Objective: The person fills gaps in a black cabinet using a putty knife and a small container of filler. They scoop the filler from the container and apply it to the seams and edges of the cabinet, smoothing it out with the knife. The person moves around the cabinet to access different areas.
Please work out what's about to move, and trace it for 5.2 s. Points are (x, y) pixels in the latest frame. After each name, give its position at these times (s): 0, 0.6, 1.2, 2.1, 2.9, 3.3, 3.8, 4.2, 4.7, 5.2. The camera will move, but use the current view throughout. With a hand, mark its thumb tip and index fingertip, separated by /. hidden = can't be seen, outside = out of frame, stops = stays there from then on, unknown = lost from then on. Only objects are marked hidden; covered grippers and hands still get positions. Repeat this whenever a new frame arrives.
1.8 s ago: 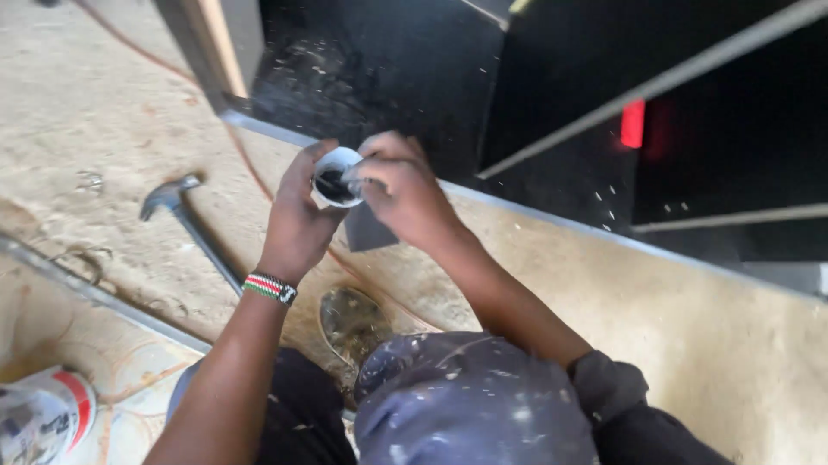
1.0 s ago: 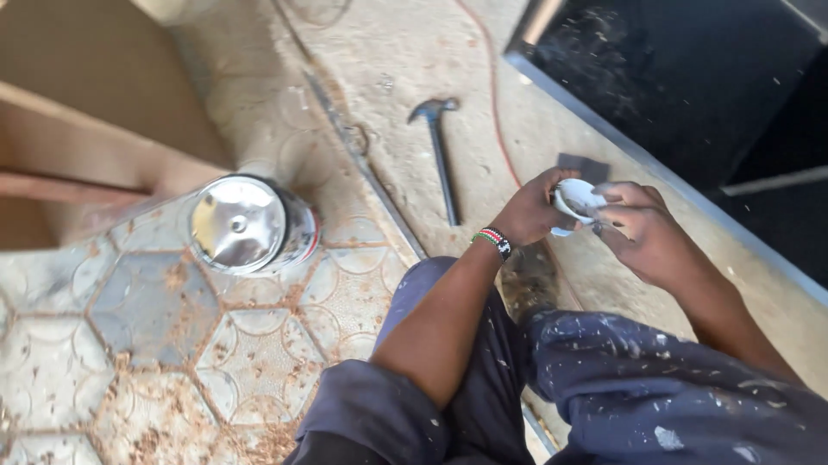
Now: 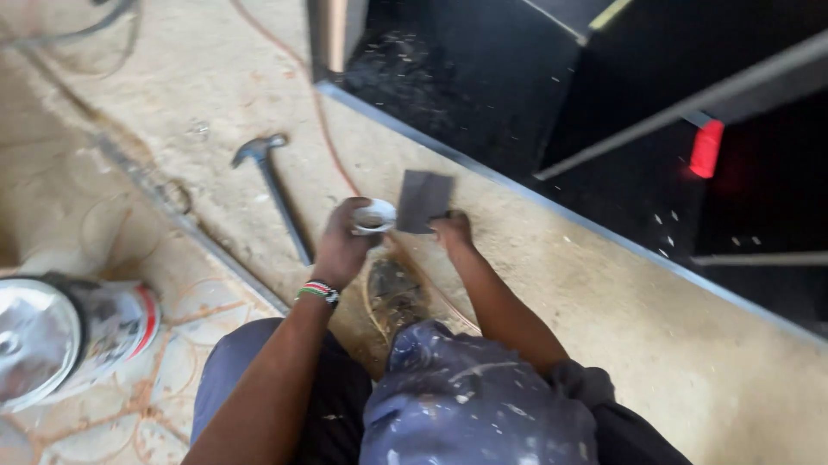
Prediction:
small white cup of black filler: (374, 216) (503, 211) (608, 298) (606, 288) (738, 405) (780, 412) outside outside outside outside
dark gray sandpaper sheet: (424, 201) (616, 339) (724, 385) (637, 319) outside (740, 457) outside outside outside outside
left hand: (379, 237)/(369, 204) (511, 237)/(503, 212) (614, 322)/(608, 295) (605, 310)/(609, 287) (744, 448)/(744, 400) (790, 447)/(780, 407) outside outside outside outside
right hand: (428, 224)/(435, 220) (676, 413)/(657, 325) (743, 411)/(754, 410) (638, 343)/(649, 337) outside outside outside outside outside outside

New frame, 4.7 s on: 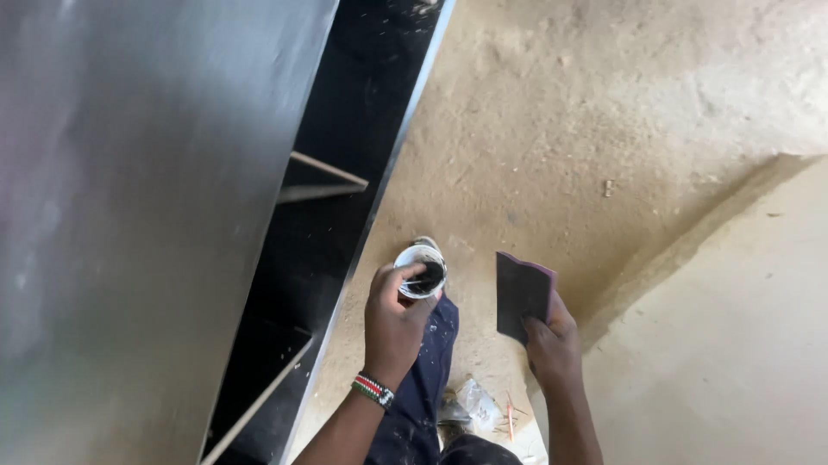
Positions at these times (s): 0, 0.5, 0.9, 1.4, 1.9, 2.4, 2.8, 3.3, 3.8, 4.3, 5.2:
small white cup of black filler: (420, 273) (415, 127) (421, 67) (507, 6) (430, 75) (579, 76) (601, 118) (544, 138) (454, 93) (457, 64) (460, 69)
dark gray sandpaper sheet: (523, 296) (514, 142) (546, 15) outside outside outside outside (559, 41) (489, 26) (440, 15) (440, 25)
left hand: (438, 289)/(427, 268) (435, 149)/(420, 123) (456, 68)/(419, 62) outside/(498, 11) (461, 49)/(420, 79) (591, 32)/(568, 82) (607, 85)/(588, 124) (551, 113)/(539, 140) (467, 75)/(456, 90) (468, 49)/(456, 63) (472, 53)/(460, 68)
right hand: (531, 328)/(518, 298) (518, 160)/(504, 113) (558, 11)/(518, 5) outside outside outside outside (573, 28)/(537, 35) (474, 5)/outside (465, 40)/(435, 21) (458, 52)/(437, 14)

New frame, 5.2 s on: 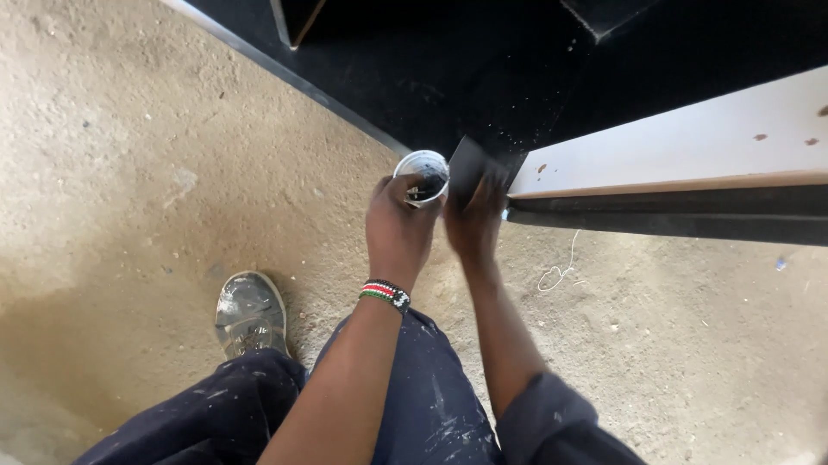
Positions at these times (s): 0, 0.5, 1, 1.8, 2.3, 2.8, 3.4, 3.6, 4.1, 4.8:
small white cup of black filler: (422, 177) (423, 178) (430, 179) (419, 182) (414, 181) (418, 180) (419, 171) (422, 153) (437, 160) (358, 120)
dark gray sandpaper sheet: (479, 172) (476, 176) (488, 165) (480, 169) (478, 172) (481, 158) (481, 162) (515, 83) (564, 38) (443, 104)
left hand: (439, 195)/(424, 179) (444, 197)/(428, 184) (444, 200)/(433, 186) (430, 205)/(423, 192) (427, 199)/(417, 189) (430, 201)/(421, 190) (429, 194)/(423, 177) (427, 181)/(423, 152) (437, 191)/(436, 160) (356, 150)/(354, 112)
right hand: (444, 191)/(490, 169) (441, 197)/(486, 170) (451, 193)/(495, 165) (448, 189)/(494, 163) (443, 194)/(489, 170) (454, 170)/(504, 154) (466, 201)/(492, 158) (493, 124)/(531, 78) (532, 36)/(578, 29) (422, 121)/(443, 105)

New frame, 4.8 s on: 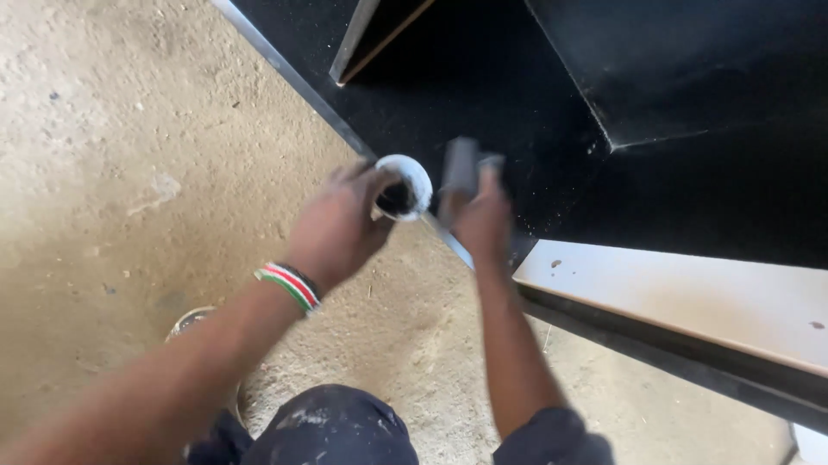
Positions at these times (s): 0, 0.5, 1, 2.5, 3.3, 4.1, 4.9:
small white cup of black filler: (400, 187) (345, 264) (312, 275) (333, 289) (367, 292) (396, 301) (515, 202)
dark gray sandpaper sheet: (462, 172) (331, 287) (319, 244) stops
left hand: (389, 218)/(397, 178) (297, 275)/(327, 251) (270, 229)/(314, 238) (314, 243)/(324, 268) (355, 252)/(369, 277) (385, 260)/(394, 284) (501, 163)/(498, 191)
right hand: (446, 190)/(469, 178) (409, 260)/(394, 238) (335, 304)/(344, 272) (330, 310)/(348, 291) (391, 298)/(385, 298) (470, 306)/(464, 287) (515, 278)/(505, 280)

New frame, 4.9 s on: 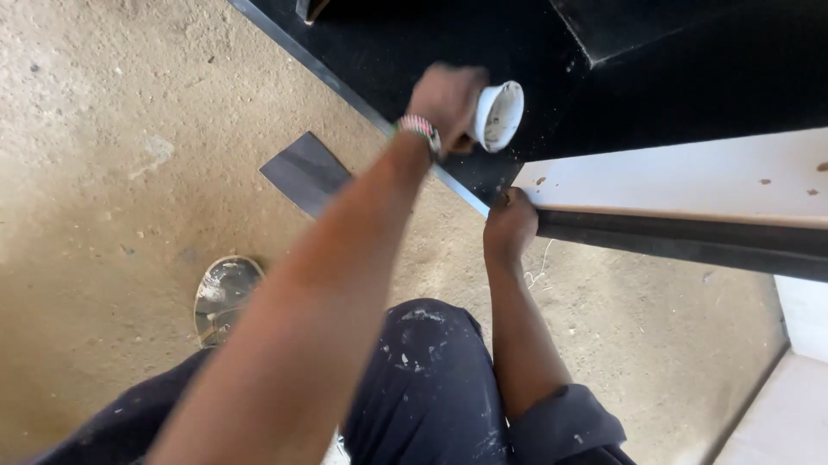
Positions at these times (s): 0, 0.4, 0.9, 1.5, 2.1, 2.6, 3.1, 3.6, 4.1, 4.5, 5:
small white cup of black filler: (497, 116) (471, 181) (460, 175) (460, 177) (454, 186) (451, 194) (446, 219) (462, 216) (467, 216) (461, 209) (463, 209)
left hand: (479, 77)/(479, 109) (452, 163)/(454, 179) (439, 160)/(442, 175) (438, 161)/(440, 174) (434, 165)/(437, 182) (437, 162)/(447, 164) (439, 195)/(451, 199) (444, 186)/(447, 203) (447, 187)/(449, 206) (442, 183)/(444, 201) (441, 182)/(444, 199)
right hand: (507, 201)/(498, 204) (505, 196)/(499, 200) (506, 208)/(502, 211) (495, 209)/(497, 193) (517, 206)/(513, 195) (475, 200)/(471, 200) (456, 223)/(456, 236) (484, 221)/(482, 221) (510, 186)/(510, 192) (500, 210)/(507, 190) (509, 217)/(513, 200)

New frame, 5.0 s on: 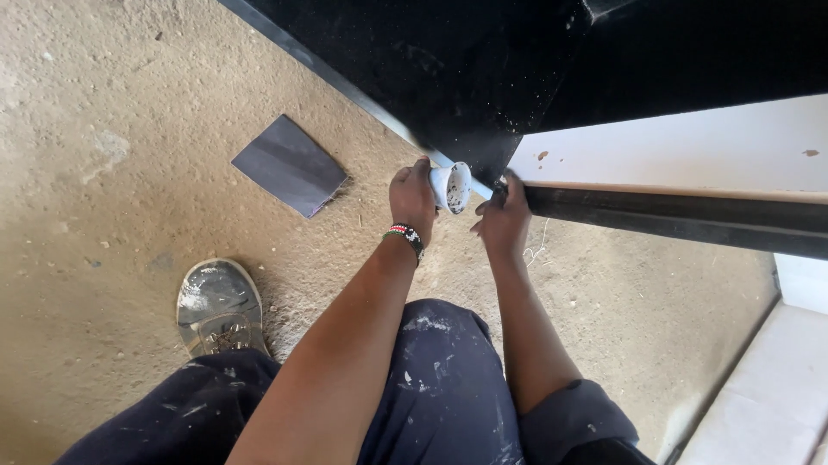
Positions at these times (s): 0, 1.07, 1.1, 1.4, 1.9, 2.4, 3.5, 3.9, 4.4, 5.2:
small white cup of black filler: (452, 187) (444, 191) (445, 192) (442, 189) (433, 188) (430, 189) (434, 189) (436, 196) (423, 206) (446, 163)
left hand: (426, 160)/(430, 178) (420, 164)/(424, 181) (420, 165)/(424, 181) (417, 162)/(423, 179) (408, 162)/(415, 178) (404, 161)/(412, 178) (409, 161)/(419, 177) (423, 164)/(449, 172) (412, 176)/(430, 185) (418, 136)/(432, 153)
right hand: (501, 194)/(505, 174) (500, 196)/(500, 173) (503, 191)/(507, 167) (491, 188)/(489, 164) (493, 191)/(490, 185) (499, 165)/(498, 155) (487, 212)/(480, 197) (461, 200)/(461, 199) (430, 218)/(430, 234) (442, 175)/(446, 162)

